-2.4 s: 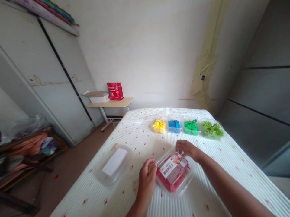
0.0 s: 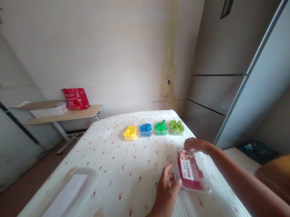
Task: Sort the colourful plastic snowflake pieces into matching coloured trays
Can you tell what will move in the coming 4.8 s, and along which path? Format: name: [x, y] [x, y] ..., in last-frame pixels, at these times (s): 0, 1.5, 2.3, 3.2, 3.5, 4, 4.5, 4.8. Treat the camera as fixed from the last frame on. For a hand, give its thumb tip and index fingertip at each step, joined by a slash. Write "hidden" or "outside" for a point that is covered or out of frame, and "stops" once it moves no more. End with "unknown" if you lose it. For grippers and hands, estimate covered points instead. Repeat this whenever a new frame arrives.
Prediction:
lidded clear tray of red snowflakes: [190, 169] [204, 161] [194, 156] stops
clear tray of yellow snowflakes: [130, 133] [130, 133] [130, 133] [124, 150] [118, 172] [115, 173] stops
clear plastic lid with label: [67, 195] [67, 195] [67, 195] [67, 195] [67, 195] [69, 194] [65, 198] [98, 182]
left hand: [178, 178]/[173, 166] [201, 168]/[197, 160] [167, 156]/[167, 148] [123, 159]/[125, 159] [102, 195]/[108, 181] [73, 206]/[66, 185] [56, 200]/[70, 175] [70, 192]/[100, 176]

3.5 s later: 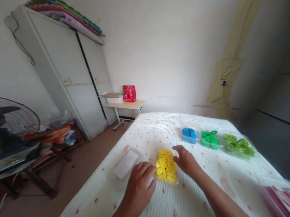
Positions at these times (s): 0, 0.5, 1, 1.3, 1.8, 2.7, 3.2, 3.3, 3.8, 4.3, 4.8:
clear plastic lid with label: [126, 165] [128, 162] [133, 166] [157, 167] [166, 162] stops
left hand: [152, 178]/[156, 169] [130, 173]/[127, 155] [130, 164]/[135, 151] [140, 164]/[157, 162] [153, 161]/[155, 157] [161, 144]/[159, 148] [161, 144]/[158, 148] [161, 144]/[159, 148] [160, 145]/[159, 149] [158, 153]/[157, 153] [158, 154]/[156, 158]
right hand: [177, 155]/[173, 147] [185, 158]/[183, 151] [183, 154]/[180, 146] [172, 149]/[167, 139] [173, 146]/[170, 144] [175, 144]/[177, 150] [174, 145]/[177, 151] [174, 144]/[177, 151] [177, 161]/[179, 164] [177, 162]/[180, 168] [177, 162]/[180, 168]

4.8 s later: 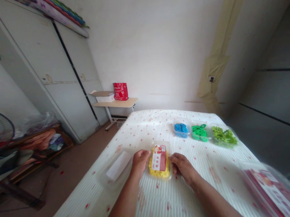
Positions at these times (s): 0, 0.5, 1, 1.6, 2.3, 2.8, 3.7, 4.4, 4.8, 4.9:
clear tray of yellow snowflakes: [159, 162] [159, 162] [159, 162] [160, 162] [159, 161] [160, 161] [158, 162] [159, 162] [169, 172] [171, 173]
clear plastic lid with label: [159, 158] [160, 158] [159, 157] [159, 158] [159, 156] [159, 157] [158, 158] [160, 159] [170, 168] [171, 169]
left hand: [151, 151]/[149, 156] [151, 151]/[149, 156] [150, 151]/[148, 156] [149, 152]/[146, 155] [153, 142]/[151, 146] [154, 141]/[152, 145] [154, 142]/[151, 145] [156, 158]/[155, 151] [161, 149]/[160, 148] [163, 141]/[162, 138]
right hand: [170, 157]/[173, 163] [170, 158]/[173, 161] [169, 148]/[170, 148] [170, 149]/[171, 149] [169, 149]/[171, 149] [167, 144]/[168, 144] [165, 140]/[167, 144] [190, 127]/[188, 125] [226, 131]/[228, 129] [231, 134]/[232, 131]

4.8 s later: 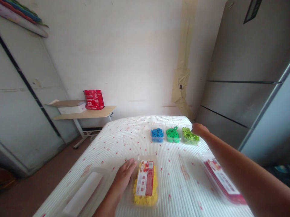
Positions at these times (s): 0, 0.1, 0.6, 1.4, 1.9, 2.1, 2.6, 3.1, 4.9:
clear tray of yellow snowflakes: [145, 183] [148, 183] [148, 183] [148, 183] [148, 183] [148, 183] [157, 179] [177, 149] [197, 144]
clear tray of blue snowflakes: [157, 134] [157, 134] [156, 132] [123, 139] [114, 142] [115, 145] stops
clear tray of green snowflakes: [173, 134] [173, 134] [171, 133] [138, 139] [131, 143] stops
clear tray of lime snowflakes: [190, 136] [190, 136] [188, 136] [155, 137] [148, 139] stops
clear plastic lid with label: [145, 178] [146, 179] [146, 179] [146, 179] [146, 179] [146, 179] [157, 174] [177, 145] [197, 141]
left hand: [135, 160]/[136, 158] [137, 150]/[137, 148] [165, 140]/[167, 138] [131, 147]/[133, 147] [120, 152]/[126, 143] [122, 156]/[126, 151] [139, 184]/[141, 168] [140, 181]/[143, 174] [140, 180]/[144, 176]
right hand: [191, 131]/[193, 129] [194, 132]/[195, 130] [196, 137]/[195, 131] [161, 140]/[162, 133] [157, 142]/[155, 140] [155, 158]/[154, 156] [165, 160]/[161, 158] [182, 137]/[180, 136] [199, 130]/[195, 127]

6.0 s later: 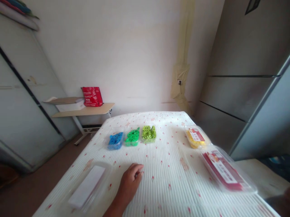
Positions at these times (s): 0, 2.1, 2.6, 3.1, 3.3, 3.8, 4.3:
clear tray of blue snowflakes: [116, 140] hidden [142, 188] [142, 188] [142, 188] [143, 185] [142, 185]
clear plastic lid with label: [87, 186] [86, 185] [79, 183] [133, 180] [149, 178] [145, 175] [146, 178]
left hand: [140, 173]/[144, 168] [84, 197]/[80, 184] [56, 202]/[73, 177] unknown

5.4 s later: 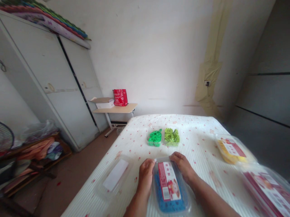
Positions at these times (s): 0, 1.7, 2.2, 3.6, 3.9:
clear tray of blue snowflakes: [170, 187] [191, 178] [194, 170] [217, 125] [218, 126]
clear plastic lid with label: [169, 181] [189, 174] [193, 167] [217, 122] [218, 123]
left hand: [155, 161]/[154, 165] [179, 196]/[177, 174] [181, 191]/[176, 165] unknown
right hand: [170, 157]/[173, 161] [214, 201]/[206, 195] [208, 181]/[212, 186] [228, 127]/[231, 131] unknown

